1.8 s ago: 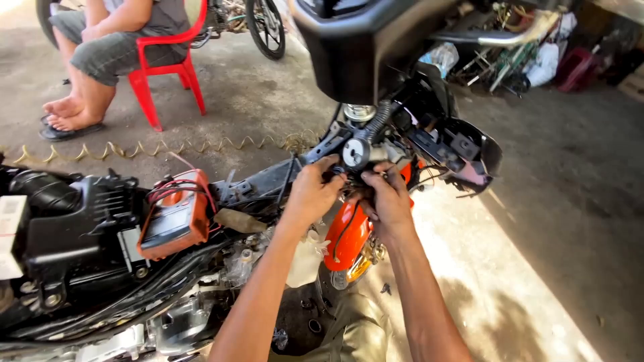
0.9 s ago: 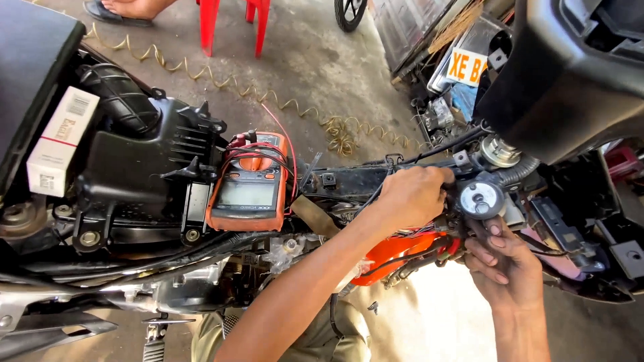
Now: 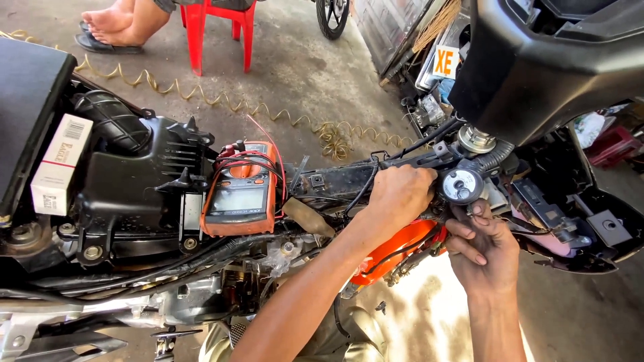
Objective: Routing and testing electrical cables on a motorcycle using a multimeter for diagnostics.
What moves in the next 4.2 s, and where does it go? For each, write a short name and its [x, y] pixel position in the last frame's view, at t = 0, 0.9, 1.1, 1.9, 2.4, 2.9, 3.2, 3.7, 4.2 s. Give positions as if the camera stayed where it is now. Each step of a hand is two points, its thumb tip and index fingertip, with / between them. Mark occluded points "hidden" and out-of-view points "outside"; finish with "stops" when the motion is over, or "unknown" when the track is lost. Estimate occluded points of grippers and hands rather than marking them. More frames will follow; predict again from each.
multicolored wiring harness with black wrap: [435, 212] [429, 211] [430, 211] [429, 212] [438, 213] [437, 215] [427, 214] [421, 216] [415, 215]
left hand: [428, 192]/[426, 183] [430, 185]/[437, 166] [429, 190]/[435, 166] [429, 176]/[433, 169] [430, 192]/[430, 167] [428, 176]/[427, 166] [415, 168]/[429, 156] [441, 136]/[417, 147] [414, 174]/[397, 170]
right hand: [477, 221]/[481, 214] [489, 219]/[489, 219] [491, 221]/[495, 219] [488, 224]/[488, 222] [492, 224]/[488, 221] [490, 225]/[488, 224] [489, 224]/[484, 222] [475, 218]/[466, 214] [444, 206]/[447, 207]

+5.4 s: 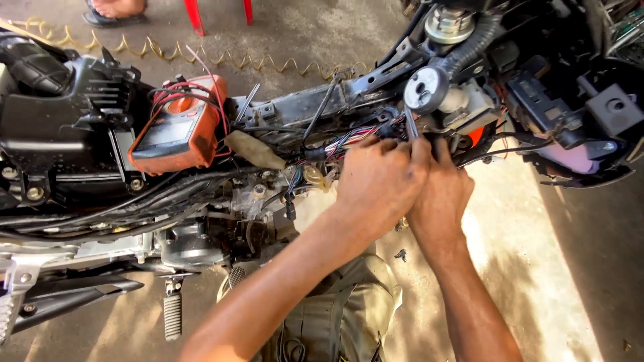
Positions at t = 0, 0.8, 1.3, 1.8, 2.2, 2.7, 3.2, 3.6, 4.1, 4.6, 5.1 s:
multicolored wiring harness with black wrap: [382, 130] [387, 123] [392, 130] [397, 135] [395, 136] [387, 126] [392, 126] [385, 136] [382, 136] [380, 133] [396, 136]
left hand: [406, 163]/[414, 155] [466, 135]/[460, 127] [485, 165]/[488, 169] [395, 136]/[388, 118] [392, 152]/[392, 119] [378, 115]/[393, 94] [367, 108]/[379, 96] [387, 118]/[389, 115] [384, 115]/[379, 113] [378, 109]/[371, 111] [401, 134]/[373, 130]
right hand: [403, 156]/[411, 144] [395, 139]/[404, 135] [416, 147]/[421, 140] [403, 153]/[427, 133] [417, 141]/[435, 138] [427, 137]/[431, 128] [444, 134]/[453, 121] [454, 131]/[459, 119] [444, 147]/[441, 118] [417, 156]/[423, 137] [400, 153]/[414, 135]

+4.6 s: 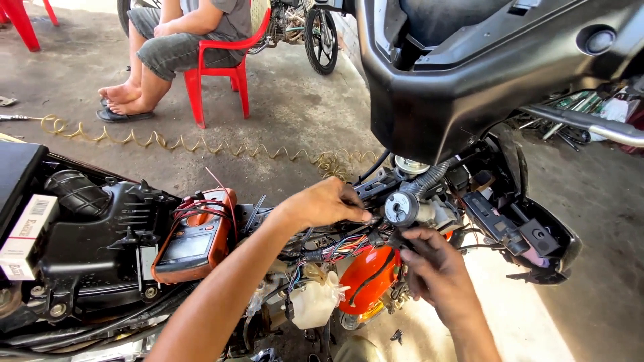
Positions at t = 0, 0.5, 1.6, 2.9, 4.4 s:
multicolored wiring harness with black wrap: [372, 237] [385, 240] hidden [377, 241] [375, 241]
left hand: [370, 220]/[363, 218] [390, 241]/[366, 236] [453, 230]/[436, 210] [378, 228]/[387, 223] [365, 233]/[377, 232]
right hand: [405, 257]/[407, 240] [390, 253]/[400, 238] [389, 254]/[390, 241] [407, 252]/[403, 231] [394, 255]/[395, 243]

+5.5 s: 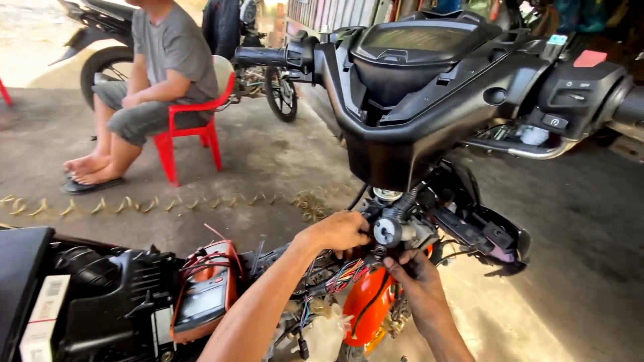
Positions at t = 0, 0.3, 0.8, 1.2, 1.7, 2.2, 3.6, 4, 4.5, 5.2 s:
multicolored wiring harness with black wrap: [368, 262] [365, 257] [364, 256] [363, 256] [366, 261] [373, 249] [373, 237] [363, 241] [357, 252] [359, 251]
left hand: [364, 239]/[363, 244] [362, 237]/[356, 239] [359, 241]/[356, 238] [362, 242]/[361, 231] [370, 247]/[368, 245] [354, 236]/[363, 231] [367, 216]/[374, 196] [355, 216]/[363, 202] [347, 231]/[356, 209] [358, 235]/[357, 238]
right hand: [389, 261]/[402, 265] [387, 267]/[404, 266] [392, 261]/[410, 258] [392, 265]/[399, 253] [391, 266]/[397, 261] [385, 259]/[396, 239] [381, 264]/[390, 259] [379, 264]/[388, 256] [372, 266]/[383, 246] [376, 267]/[380, 249]

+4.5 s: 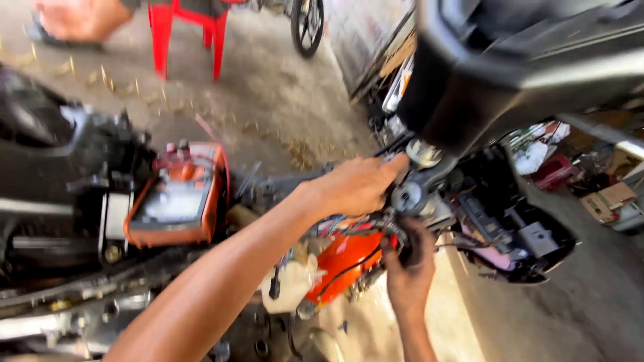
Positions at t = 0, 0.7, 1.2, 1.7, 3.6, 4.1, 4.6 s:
multicolored wiring harness with black wrap: [376, 220] [376, 220] [387, 223] [392, 222] hidden hidden hidden
left hand: [374, 195]/[394, 173] [382, 202]/[378, 205] [386, 215]/[380, 215] [399, 232]/[399, 209] [388, 230]/[391, 210] outside outside
right hand: [387, 240]/[406, 223] [389, 243]/[399, 225] [388, 248]/[399, 224] [389, 254]/[411, 221] [389, 249]/[391, 214] unknown

